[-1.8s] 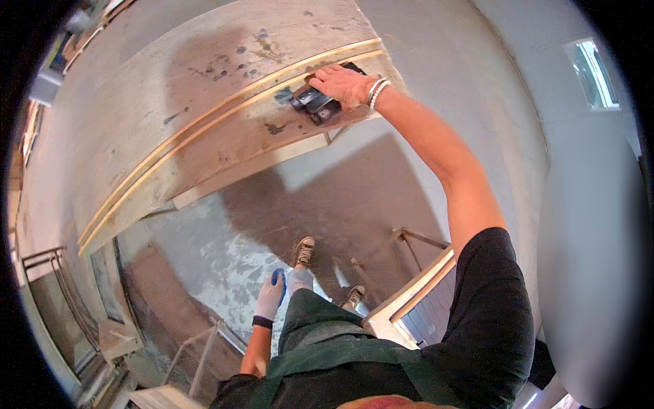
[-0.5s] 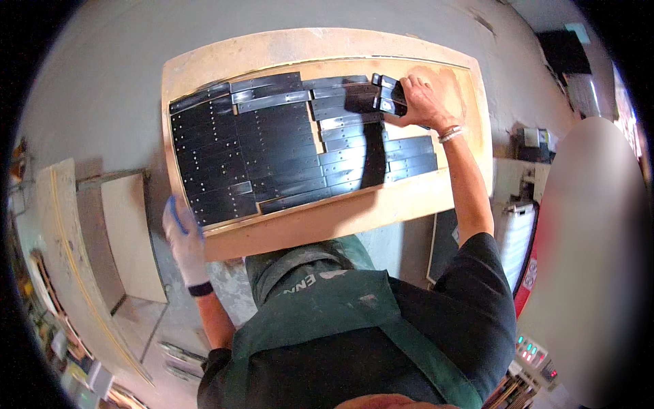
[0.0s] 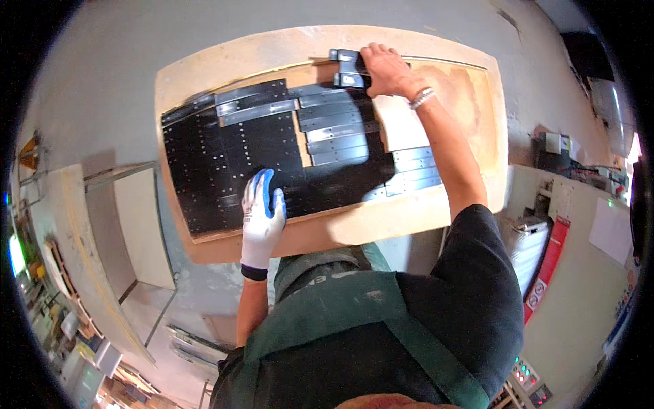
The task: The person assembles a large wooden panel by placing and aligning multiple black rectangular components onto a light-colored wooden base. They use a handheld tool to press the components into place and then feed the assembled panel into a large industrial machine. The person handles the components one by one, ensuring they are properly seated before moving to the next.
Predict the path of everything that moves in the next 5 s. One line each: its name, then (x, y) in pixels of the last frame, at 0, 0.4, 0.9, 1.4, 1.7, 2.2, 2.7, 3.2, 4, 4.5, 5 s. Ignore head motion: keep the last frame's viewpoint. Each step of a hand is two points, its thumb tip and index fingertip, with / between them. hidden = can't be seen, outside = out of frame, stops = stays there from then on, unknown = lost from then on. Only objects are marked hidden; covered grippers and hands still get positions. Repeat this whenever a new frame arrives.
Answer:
stack of black rectangular strips: (354, 70) (413, 115) (405, 132) (408, 110) (410, 109) (398, 110) hidden hidden hidden hidden hidden
left hand: (279, 192)/(270, 173) (295, 174)/(290, 151) (330, 162)/(324, 140) (338, 131)/(337, 109) (368, 108)/(367, 84) (371, 104)/(373, 81) (338, 106)/(322, 79) (254, 101)/(244, 83) (196, 113)/(180, 98) (199, 121)/(184, 107) (175, 164)/(159, 155)
right hand: (375, 86)/(367, 56) (425, 131)/(414, 96) (418, 145)/(404, 114) (396, 119)/(397, 90) (436, 103)/(437, 83) (411, 119)/(421, 94) (429, 132)/(439, 116) (296, 98)/(304, 74) (294, 98)/(295, 74) (269, 107)/(280, 78) (364, 111)/(372, 90)

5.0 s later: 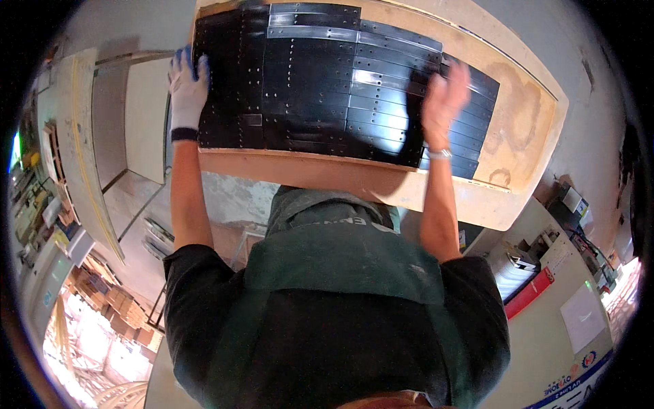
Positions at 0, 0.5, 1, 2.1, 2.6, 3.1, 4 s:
left hand: (205, 57)/(189, 45) (211, 131)/(191, 120) (210, 125)/(186, 122) (219, 129)/(198, 124) (198, 128)/(184, 116) (193, 117)/(183, 98) (179, 134)/(185, 125)
right hand: (435, 78)/(451, 62) (460, 160)/(474, 163) (467, 143)/(477, 146) (489, 102)/(504, 104) (346, 173)/(352, 162) (319, 238)/(323, 232) (244, 248)/(250, 244)

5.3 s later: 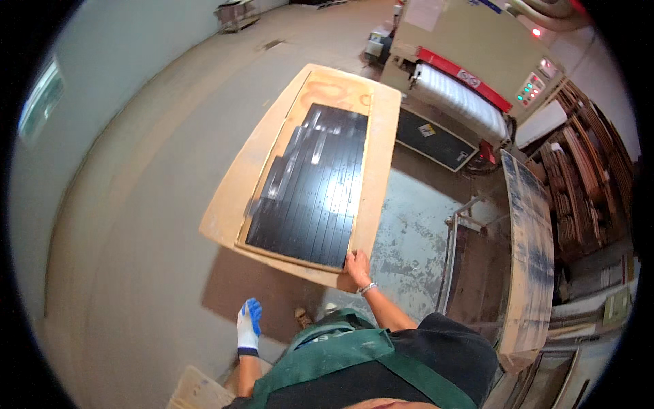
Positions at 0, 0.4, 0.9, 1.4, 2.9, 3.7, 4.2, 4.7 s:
left hand: (246, 302)/(253, 299) (242, 250)/(236, 243) (240, 241)/(239, 237) (240, 242)/(243, 235) (238, 246)/(245, 236) (233, 238)/(238, 231) stops
right hand: (350, 252)/(354, 254) (346, 252)/(352, 256) (357, 256)/(359, 262) (361, 260)/(362, 266) (354, 260)/(362, 272) (349, 260)/(358, 269) stops

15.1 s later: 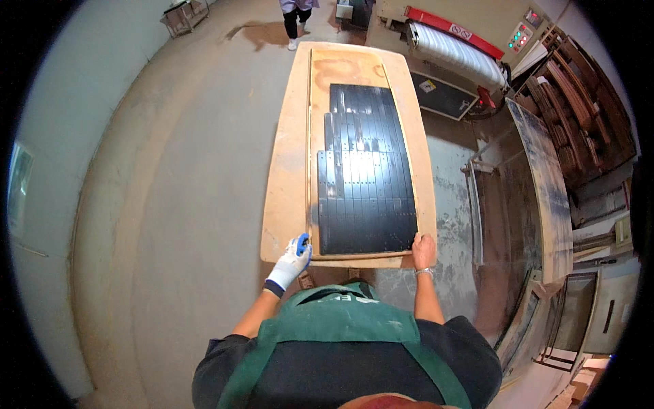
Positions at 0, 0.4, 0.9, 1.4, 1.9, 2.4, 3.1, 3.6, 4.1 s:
left hand: (310, 249)/(306, 238) (310, 246)/(301, 237) (306, 247)/(298, 239) (310, 245)/(301, 236) (311, 243)/(302, 235) (318, 252)/(297, 250) (343, 256)/(325, 259) (350, 253)/(334, 261) (350, 250)/(335, 260)
right hand: (418, 234)/(422, 241) (419, 229)/(421, 239) (412, 227)/(416, 236) (415, 227)/(419, 235) (415, 227)/(419, 236) (439, 222)/(435, 233) (452, 194)/(450, 200) (430, 177)/(431, 182) (423, 162)/(424, 168)

